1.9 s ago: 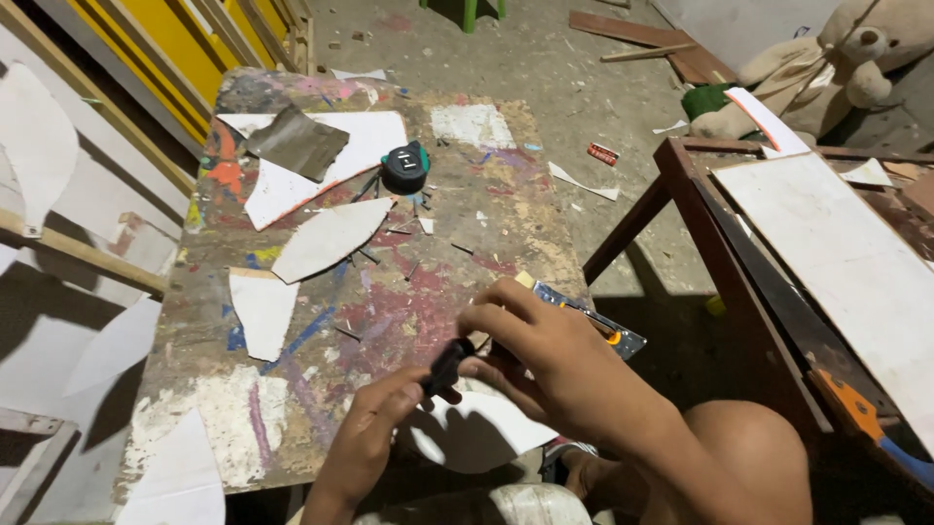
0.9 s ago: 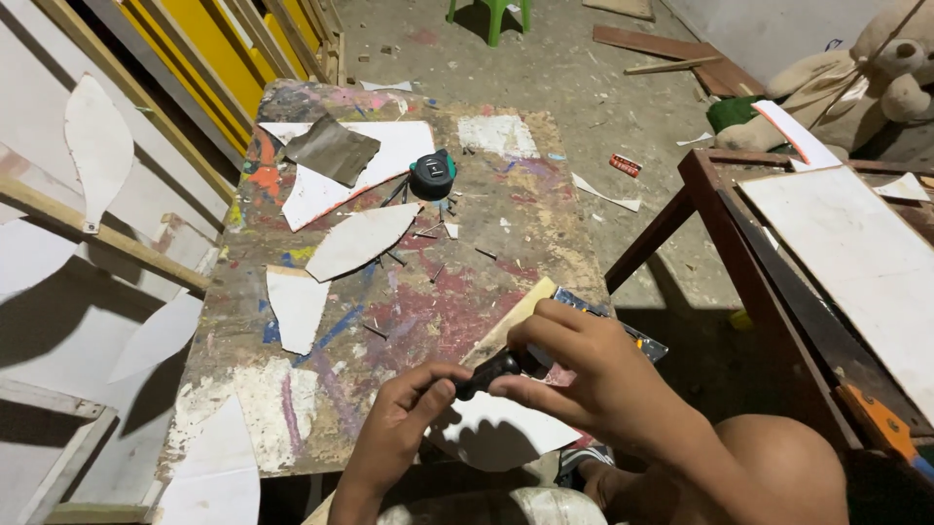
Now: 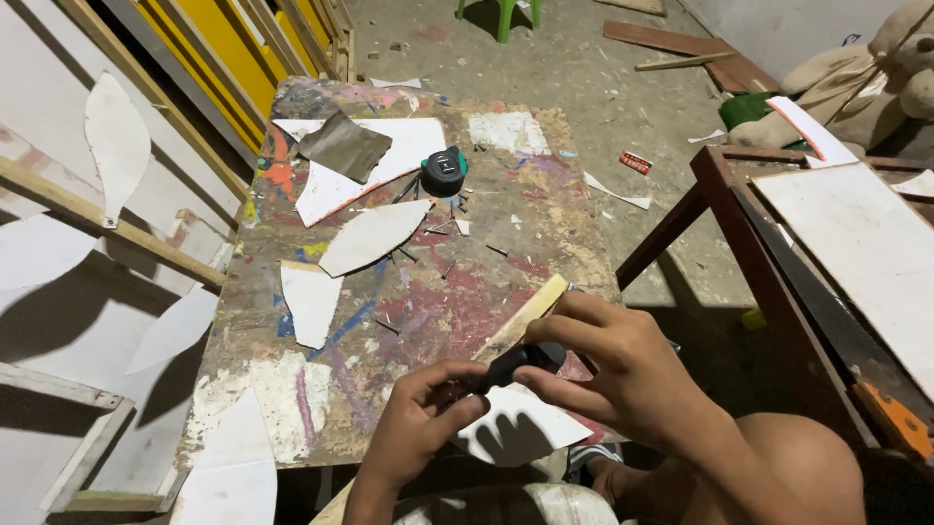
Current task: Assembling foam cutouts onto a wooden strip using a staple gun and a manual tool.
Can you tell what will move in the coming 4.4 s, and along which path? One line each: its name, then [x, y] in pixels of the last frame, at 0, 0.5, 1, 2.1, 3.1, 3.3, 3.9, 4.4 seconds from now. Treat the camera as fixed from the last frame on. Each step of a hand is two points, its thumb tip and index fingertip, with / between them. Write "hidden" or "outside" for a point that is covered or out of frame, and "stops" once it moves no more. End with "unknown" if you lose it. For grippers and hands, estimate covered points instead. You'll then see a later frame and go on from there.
black screwdriver: [508, 366] [509, 364] [479, 391] [484, 395] [489, 385] [485, 391] [477, 390] [501, 364]
white leaf-shaped foam cutout: [518, 426] [519, 429] [517, 428] [516, 427] [506, 430] [502, 435] [504, 428] [515, 431]
left hand: [483, 403]/[487, 372] [474, 393]/[483, 374] [454, 374]/[480, 394] [452, 374]/[469, 407] [455, 375]/[473, 417] [457, 376]/[477, 409] [451, 387]/[486, 380] [469, 389]/[474, 364]
right hand: [519, 373]/[526, 347] [532, 388]/[531, 334] [527, 382]/[491, 352] [535, 373]/[488, 359] [522, 394]/[493, 345] [496, 401]/[511, 381] [509, 401]/[476, 366] [473, 360]/[538, 362]

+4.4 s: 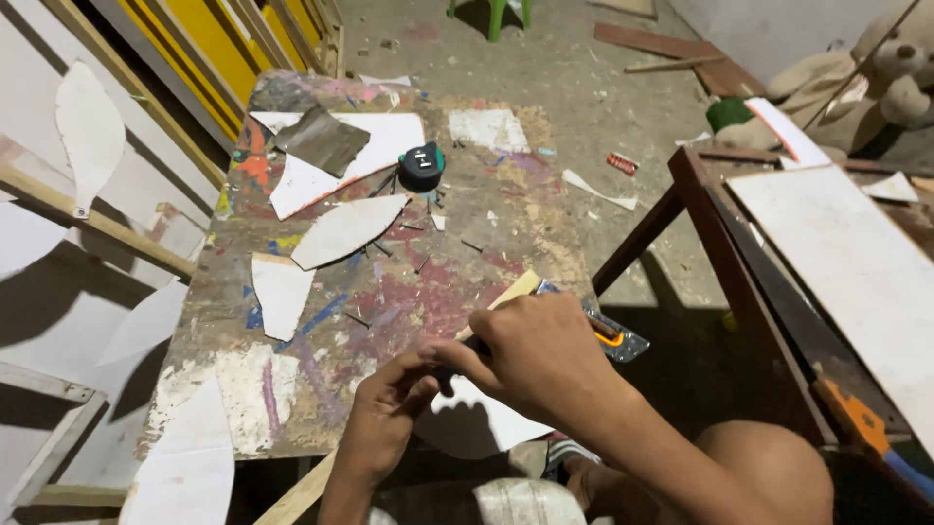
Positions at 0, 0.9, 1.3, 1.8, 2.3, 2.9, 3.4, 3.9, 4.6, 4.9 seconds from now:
black screwdriver: [464, 354] [452, 362] [454, 358] [464, 364] [438, 366] [462, 352] [447, 351] [467, 363] [531, 328] [525, 354]
white leaf-shaped foam cutout: [479, 421] [472, 416] [474, 409] [474, 403] [461, 411] [465, 414] [470, 409] [472, 415] [488, 407] [488, 409]
left hand: [434, 379]/[441, 355] [436, 382]/[444, 373] [431, 376]/[440, 374] [434, 382]/[444, 383] [433, 381]/[443, 382] [429, 382]/[447, 383] [428, 374]/[446, 383] [435, 381]/[440, 367] [451, 411]/[445, 400] [453, 415]/[426, 397]
right hand: [432, 348]/[498, 352] [438, 348]/[497, 345] [488, 348]/[468, 329] [435, 391]/[484, 340] [433, 335]/[490, 363] [423, 343]/[479, 354] [456, 359]/[469, 340] [464, 377]/[479, 329] [533, 321]/[542, 309] [536, 351]/[544, 336]

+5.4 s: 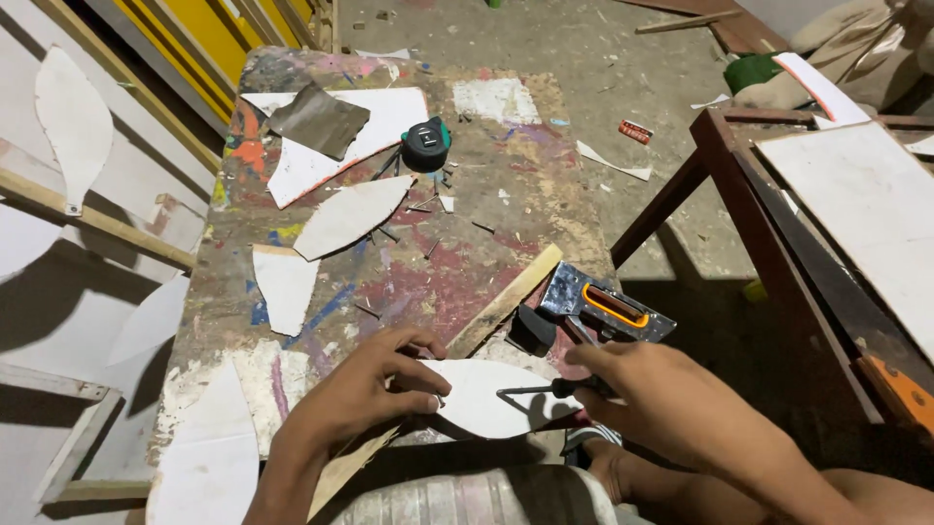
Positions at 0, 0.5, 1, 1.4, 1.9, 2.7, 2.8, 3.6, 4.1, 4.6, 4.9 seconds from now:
black screwdriver: [569, 388] [529, 392] [524, 378] [521, 374] [500, 364] [555, 335] [558, 331] [572, 321] [575, 278] [560, 293] [557, 297]
white leaf-shaped foam cutout: [502, 398] [493, 401] [488, 399] [493, 400] [490, 400] [489, 397] [504, 378] stops
small dark screw: hidden hidden hidden hidden hidden hidden hidden hidden [465, 279] [462, 294] [461, 299]
left hand: [440, 405]/[448, 393] [441, 372]/[439, 379] [438, 361]/[438, 372] [446, 380]/[446, 384] [440, 370]/[445, 379] [435, 388]/[440, 367] [424, 338]/[430, 335] [434, 186]/[449, 181] [466, 277]/[471, 272] [462, 296]/[467, 291] [459, 299]/[465, 295]
right hand: [583, 406]/[571, 371] [545, 402]/[544, 392] [539, 392]/[532, 380] [532, 388]/[530, 362] [518, 366]/[514, 346] [561, 327]/[566, 307] [563, 326]/[568, 308] [563, 327]/[563, 308] [604, 281]/[597, 266] [597, 297]/[584, 279] [597, 299]/[586, 284]

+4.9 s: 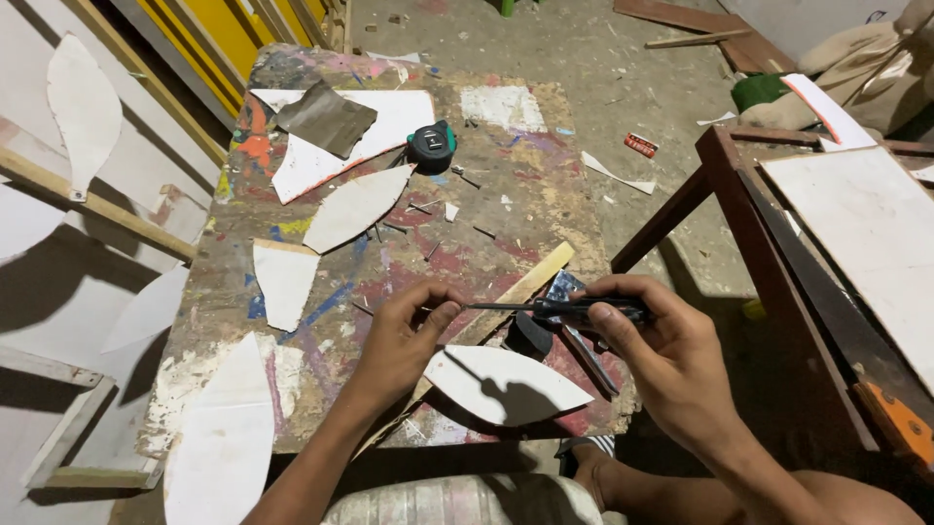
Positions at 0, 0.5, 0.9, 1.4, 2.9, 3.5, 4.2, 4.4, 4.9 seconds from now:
black screwdriver: [558, 308] [554, 312] [534, 316] [506, 317] [483, 333] [465, 323] [466, 337] [468, 330] [483, 330]
white leaf-shaped foam cutout: [505, 385] [505, 385] [505, 385] [503, 389] [497, 391] [481, 393] [494, 391] stops
wooden strip: [483, 325] [483, 325] [483, 325] [475, 328] [471, 332] [393, 405] [386, 419] [386, 418] [495, 305]
small dark screw: [461, 305] [458, 310] [454, 313] [448, 363] [434, 373] hidden hidden hidden hidden
left hand: [460, 305]/[466, 301] [458, 309]/[463, 306] [457, 315]/[461, 314] [451, 357]/[450, 362] [438, 357]/[442, 365] [442, 342]/[456, 336] [451, 343]/[476, 325] [452, 362]/[465, 333] [453, 350]/[472, 338]
right hand: [598, 311]/[587, 296] [593, 312]/[585, 297] [561, 330]/[561, 299] [519, 318]/[528, 278] [523, 335]/[502, 282] [423, 332]/[500, 330] [495, 345]/[466, 306] [455, 337]/[485, 309] [468, 337]/[467, 290]

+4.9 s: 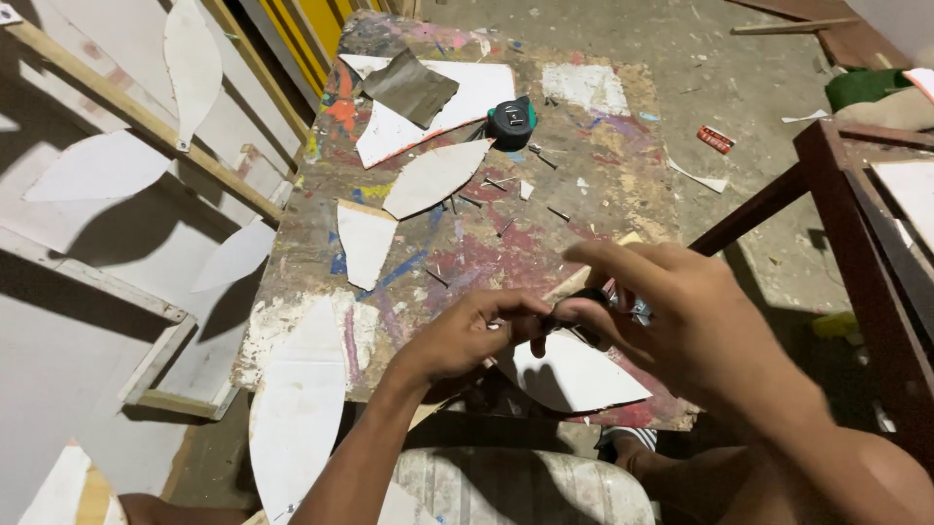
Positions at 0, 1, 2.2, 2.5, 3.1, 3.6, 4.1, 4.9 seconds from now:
black screwdriver: [576, 306] [568, 308] [560, 312] [543, 313] [558, 302] [542, 323] [559, 294] [566, 301]
white leaf-shaped foam cutout: [572, 373] [566, 373] [569, 372] [549, 373] [572, 377] [575, 371] stops
wooden strip: [566, 287] [566, 283] [570, 282] [442, 394] [627, 254] [455, 387] [615, 253] [449, 391]
left hand: [539, 324]/[554, 315] [534, 314]/[553, 321] [534, 308]/[558, 324] [530, 300]/[555, 321] [532, 316]/[535, 328] [530, 308]/[546, 335] [532, 321]/[547, 321] [533, 322]/[542, 305]
right hand: [569, 310]/[572, 263] [596, 328]/[588, 274] [600, 333]/[573, 287] [532, 303]/[576, 299] [534, 332]/[553, 260] [545, 328]/[561, 297] [528, 318]/[597, 299] [544, 290]/[602, 290]

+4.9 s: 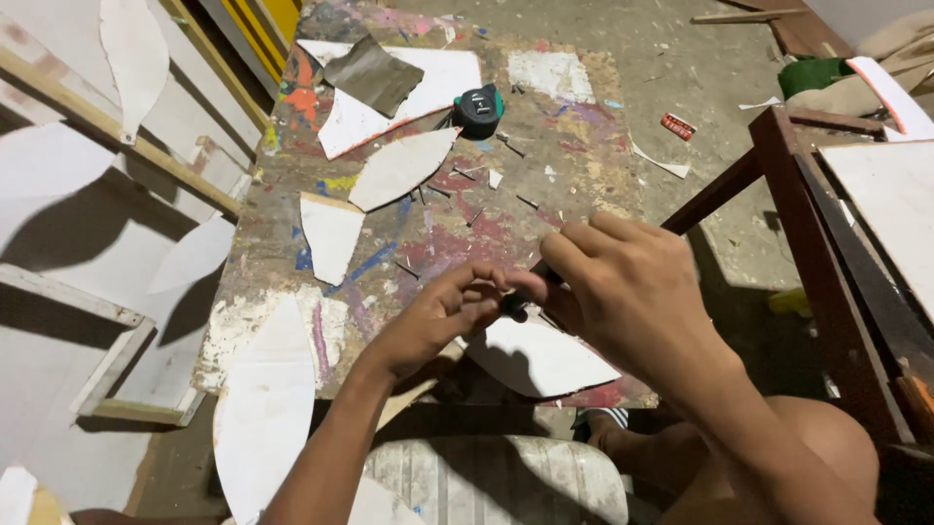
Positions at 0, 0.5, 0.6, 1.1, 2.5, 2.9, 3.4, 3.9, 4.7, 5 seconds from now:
wooden strip: [416, 386] [337, 447] [331, 452] [333, 450] [360, 429] [348, 436] [328, 449] [348, 429] [318, 458] [306, 462]
left hand: [497, 313]/[506, 295] [506, 326]/[508, 311] [504, 319]/[514, 313] [497, 290]/[511, 299] [536, 319]/[517, 289] [514, 309]/[522, 293] [510, 298]/[530, 292] [514, 309]/[498, 296] [495, 302]/[509, 292] [501, 312]/[508, 290]
right hand: [506, 280]/[562, 277] [486, 322]/[560, 301] [501, 327]/[547, 264] [521, 306]/[550, 288] [533, 266]/[602, 297] [570, 312]/[550, 253] [549, 285]/[558, 262] [507, 274]/[576, 301] [505, 283]/[559, 288] [502, 271]/[577, 302]

